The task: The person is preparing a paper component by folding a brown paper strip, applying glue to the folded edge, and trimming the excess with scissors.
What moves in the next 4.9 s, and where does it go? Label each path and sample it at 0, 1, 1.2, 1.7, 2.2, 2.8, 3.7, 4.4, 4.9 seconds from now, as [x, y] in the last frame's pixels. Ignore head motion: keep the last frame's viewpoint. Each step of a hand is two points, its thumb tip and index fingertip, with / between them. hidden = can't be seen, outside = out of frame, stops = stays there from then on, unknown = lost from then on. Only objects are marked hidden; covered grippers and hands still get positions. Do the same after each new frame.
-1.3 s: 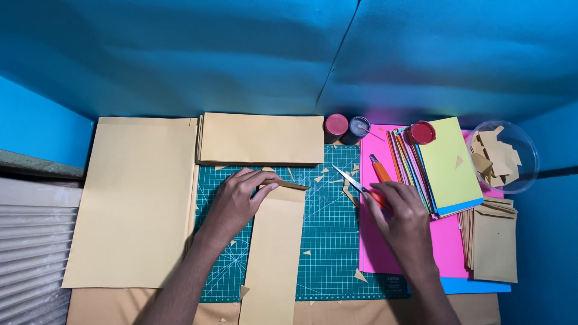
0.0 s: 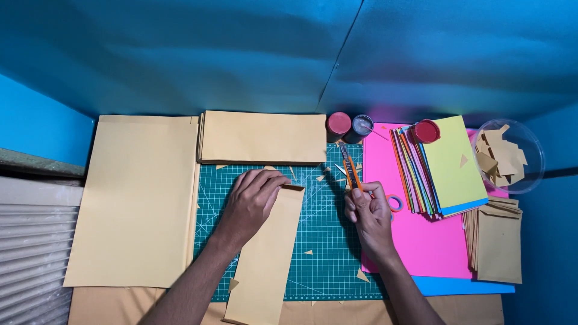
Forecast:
orange utility knife: [353, 179] [353, 187] [345, 207] [330, 205] [331, 204] [332, 202] stops
left hand: [277, 188]/[287, 182] [279, 188]/[290, 180] [277, 189]/[288, 176] [270, 195]/[290, 184] [284, 209]/[297, 203] [299, 232]/[306, 196] [292, 237]/[302, 202] stops
right hand: [358, 191]/[351, 185] [361, 198]/[346, 192] [350, 219]/[350, 200] [341, 219]/[334, 197] [341, 214]/[332, 198] [341, 214]/[335, 193] [342, 212]/[332, 195] [345, 211]/[332, 193] [345, 207]/[330, 192]

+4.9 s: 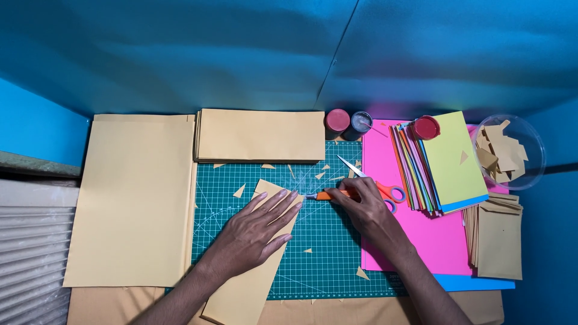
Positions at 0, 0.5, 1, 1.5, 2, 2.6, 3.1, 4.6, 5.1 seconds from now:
orange utility knife: [329, 196] [324, 193] [325, 191] [323, 188] [320, 186] [315, 185] [310, 183] [299, 180] [293, 176]
right hand: [344, 205]/[329, 190] [337, 203]/[323, 187] [338, 201]/[324, 186] [337, 199]/[323, 182] [334, 194]/[320, 179] [328, 194]/[310, 179] [322, 191]/[307, 176] [310, 188]/[298, 173] [301, 188]/[293, 170]

